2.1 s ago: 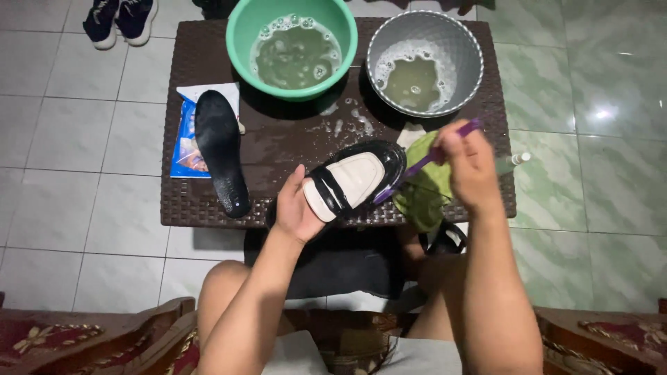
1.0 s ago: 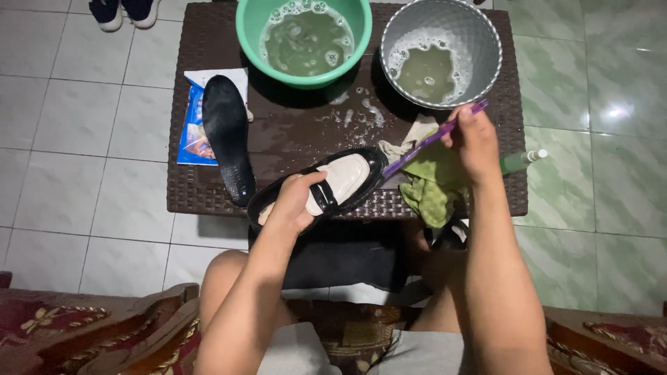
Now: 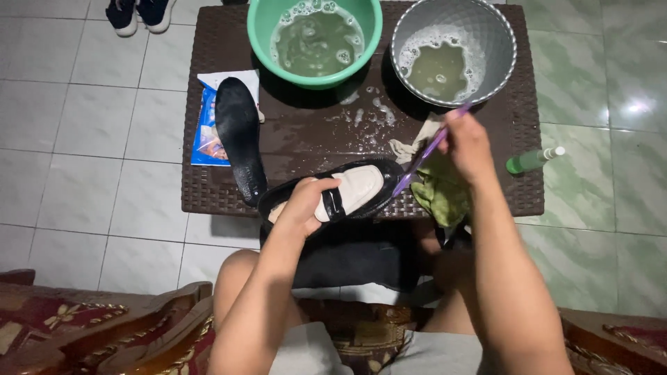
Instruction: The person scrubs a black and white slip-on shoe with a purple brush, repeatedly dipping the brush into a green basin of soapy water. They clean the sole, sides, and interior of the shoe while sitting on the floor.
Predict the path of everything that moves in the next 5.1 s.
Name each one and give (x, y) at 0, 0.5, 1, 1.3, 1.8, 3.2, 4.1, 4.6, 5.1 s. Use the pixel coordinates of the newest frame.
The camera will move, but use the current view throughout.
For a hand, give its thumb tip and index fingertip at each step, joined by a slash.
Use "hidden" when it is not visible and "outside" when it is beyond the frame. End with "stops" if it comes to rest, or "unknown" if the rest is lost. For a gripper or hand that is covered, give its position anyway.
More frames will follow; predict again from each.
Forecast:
black and white slip-on shoe: (331, 196) (327, 186) (328, 185) (319, 179) (322, 180) (327, 189) (343, 181) (334, 176) (323, 178)
purple toothbrush: (430, 149) (417, 156) (388, 174) (427, 142) (436, 132) (419, 145) (440, 126) (401, 65) (336, 37)
left hand: (345, 180)/(333, 182) (339, 165)/(329, 172) (338, 162)/(331, 169) (328, 156)/(326, 161) (329, 160)/(328, 161) (334, 167)/(331, 173) (367, 182)/(351, 178) (373, 194)/(370, 187) (354, 203)/(364, 182)
right hand: (453, 110)/(443, 134) (442, 127)/(438, 132) (399, 151)/(401, 150) (462, 116)/(451, 122) (470, 107)/(461, 116) (443, 111)/(440, 123) (479, 107)/(472, 115) (430, 60)/(428, 63) (346, 24)/(345, 32)

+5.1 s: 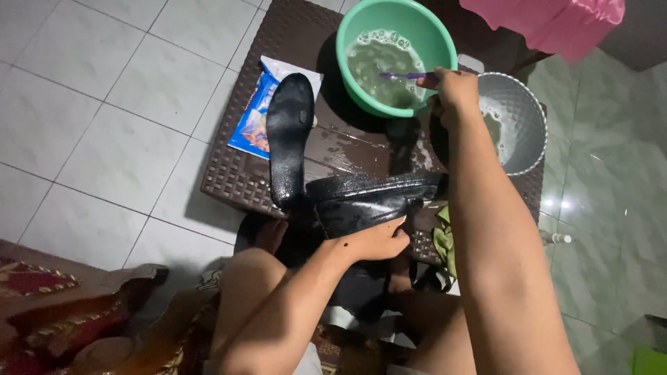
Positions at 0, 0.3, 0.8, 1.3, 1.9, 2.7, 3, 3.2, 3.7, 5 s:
black and white slip-on shoe: (370, 201) (374, 195) (374, 201) (373, 196) (379, 198) (378, 202) (382, 201) (381, 202) (389, 203) (390, 210)
purple toothbrush: (421, 76) (465, 71) (461, 204) (465, 192) (450, 194) (481, 185) (458, 190) (493, 189) (505, 199) (465, 158)
left hand: (404, 236)/(404, 215) (411, 229)/(402, 221) (417, 225)/(410, 209) (410, 233)/(401, 217) (428, 241)/(397, 224) (423, 240)/(410, 210) (417, 247)/(413, 232) (416, 241)/(409, 226) (433, 236)/(397, 225) (367, 148)/(370, 161)
right hand: (437, 69)/(431, 75) (509, 77)/(498, 80) (499, 210)/(484, 208) (506, 204)/(493, 201) (487, 203)/(472, 200) (517, 201)/(503, 197) (504, 192)/(487, 190) (530, 194)/(517, 194) (543, 203)/(533, 200) (525, 176)/(504, 171)

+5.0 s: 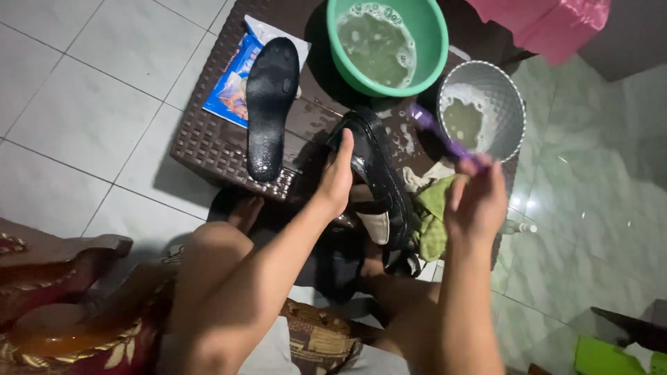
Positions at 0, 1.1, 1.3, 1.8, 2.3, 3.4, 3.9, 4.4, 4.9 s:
black and white slip-on shoe: (370, 187) (375, 168) (376, 174) (376, 171) (392, 225) (334, 175) (355, 175) (381, 172) (367, 188)
purple toothbrush: (448, 141) (398, 163) (429, 218) (409, 187) (392, 239) (423, 80) (414, 62) (461, 183) (428, 197)
left hand: (351, 121)/(353, 138) (360, 158)/(368, 151) (354, 151)/(366, 145) (360, 160)/(366, 149) (378, 233)/(368, 233) (292, 160)/(302, 146) (333, 155)/(340, 139) (402, 117)/(383, 136) (395, 130)/(388, 147)
right hand: (503, 162)/(483, 157) (438, 184)/(420, 174) (453, 244)/(438, 234) (444, 216)/(422, 204) (421, 265)/(407, 249) (420, 111)/(423, 91) (430, 78)/(425, 86) (473, 194)/(469, 204) (437, 200)/(453, 208)

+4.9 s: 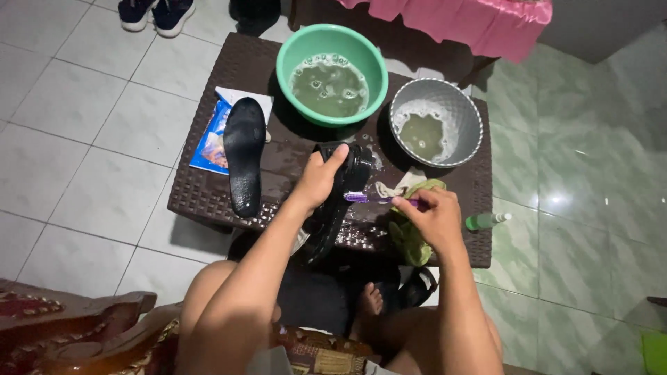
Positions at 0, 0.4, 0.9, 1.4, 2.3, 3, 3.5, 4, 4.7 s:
black and white slip-on shoe: (333, 203) (334, 213) (338, 215) (345, 207) (349, 205) (341, 197) (327, 183) (317, 174) (309, 176)
purple toothbrush: (386, 200) (401, 188) (409, 194) (403, 218) (415, 185) (403, 191) (363, 222) (381, 126) (359, 86)
left hand: (344, 149)/(346, 165) (354, 166)/(355, 186) (355, 176)/(347, 202) (358, 160)/(352, 190) (357, 158)/(351, 192) (348, 149)/(346, 184) (312, 128)/(322, 164) (318, 125)/(322, 151) (331, 151)/(309, 174)
right hand: (392, 201)/(410, 206) (408, 190)/(420, 209) (420, 197)/(438, 224) (413, 218)/(434, 229) (426, 196)/(432, 220) (415, 199)/(423, 216) (376, 225)/(398, 228) (388, 154)/(391, 134) (370, 103)/(368, 99)

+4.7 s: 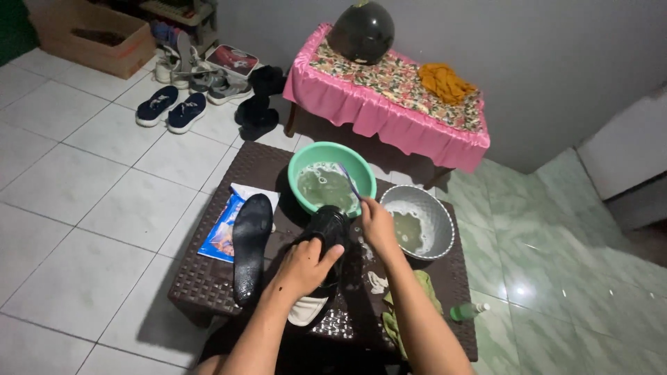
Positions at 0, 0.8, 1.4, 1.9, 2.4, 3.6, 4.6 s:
black and white slip-on shoe: (318, 266) (332, 265) (336, 264) (331, 266) (324, 274) (325, 282) (321, 268)
purple toothbrush: (354, 190) (377, 279) (365, 266) (360, 253) (350, 331) (361, 341) (373, 317)
left hand: (340, 244)/(316, 263) (348, 263)/(336, 275) (335, 246)/(327, 231) (331, 245)/(333, 247) (326, 237)/(328, 227) (347, 267)/(335, 259) (336, 253)/(328, 262)
right hand: (363, 203)/(360, 200) (382, 304)/(378, 295) (367, 301)/(370, 265) (362, 297)/(365, 256) outside/(356, 333) outside/(362, 346) (367, 368)/(374, 326)

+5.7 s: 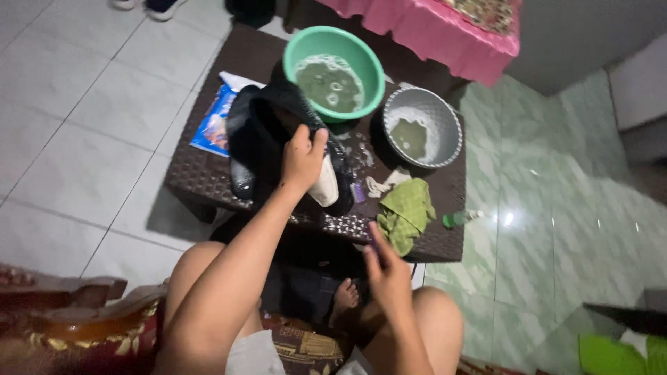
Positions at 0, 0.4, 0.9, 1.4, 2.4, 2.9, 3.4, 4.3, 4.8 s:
black and white slip-on shoe: (303, 148) (301, 144) (305, 144) (312, 144) (320, 152) (296, 147) (301, 147) (302, 148) (319, 158)
purple toothbrush: (368, 219) (364, 102) (348, 79) (357, 192) (349, 171) (349, 198) (342, 173) (358, 180) (371, 187)
left hand: (322, 130)/(312, 146) (324, 129)/(306, 143) (324, 131)/(310, 144) (327, 132)/(307, 148) (338, 153)/(322, 168) (293, 128)/(294, 141) (309, 138)/(309, 153) (302, 132)/(305, 145) (321, 144)/(321, 160)
right hand: (366, 249)/(371, 218) (368, 122)/(366, 105) (352, 86)/(353, 83) (365, 237)/(363, 209) (349, 217)/(353, 187) (351, 246)/(355, 212) (346, 221)/(347, 188) (367, 189)/(365, 189) (377, 197)/(374, 199)

